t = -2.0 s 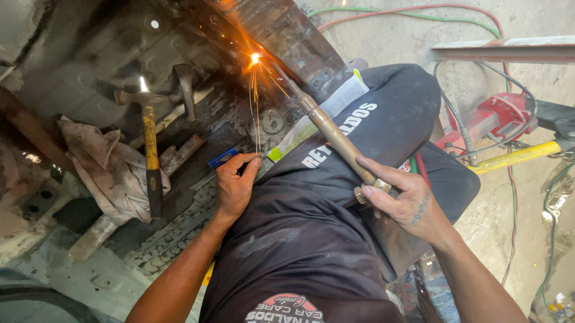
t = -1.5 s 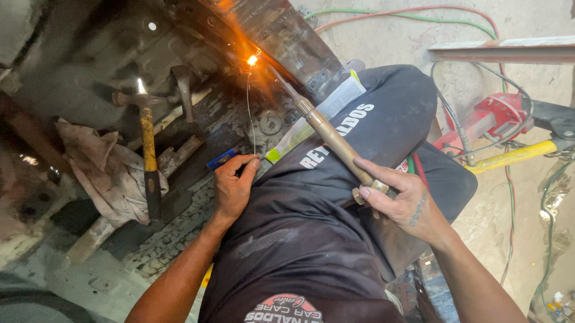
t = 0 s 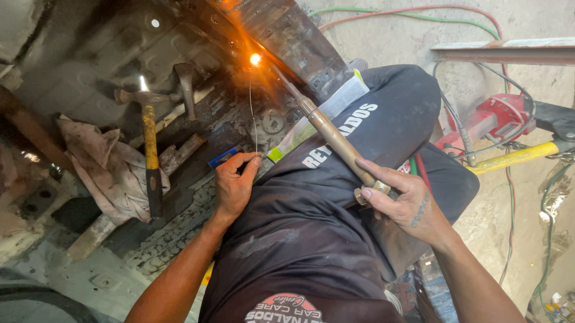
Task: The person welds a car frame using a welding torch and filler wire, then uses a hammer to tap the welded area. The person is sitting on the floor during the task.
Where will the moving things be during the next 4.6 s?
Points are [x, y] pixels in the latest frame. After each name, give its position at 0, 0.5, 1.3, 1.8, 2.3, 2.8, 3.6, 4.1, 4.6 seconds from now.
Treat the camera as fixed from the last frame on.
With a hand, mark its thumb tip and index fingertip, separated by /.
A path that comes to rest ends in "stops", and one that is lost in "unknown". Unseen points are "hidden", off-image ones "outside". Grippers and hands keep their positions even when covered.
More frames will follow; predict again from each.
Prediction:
thin metal filler wire: [252, 112] [255, 111] [253, 111] [256, 112] [260, 111] [258, 110] [257, 110] [252, 112] [232, 117]
left hand: [258, 159]/[260, 154] [260, 158]/[262, 153] [256, 157]/[258, 153] [259, 155]/[259, 151] [261, 154]/[261, 149] [260, 153]/[262, 149] [259, 153]/[261, 149] [254, 161]/[251, 141] [227, 159]/[227, 150]

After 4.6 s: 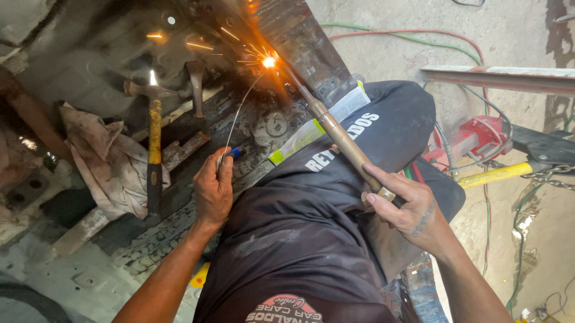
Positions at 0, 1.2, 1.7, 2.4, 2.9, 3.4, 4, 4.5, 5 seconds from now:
left hand: [229, 159]/[228, 150] [235, 157]/[237, 156] [235, 157]/[237, 158] [236, 155]/[239, 156] stops

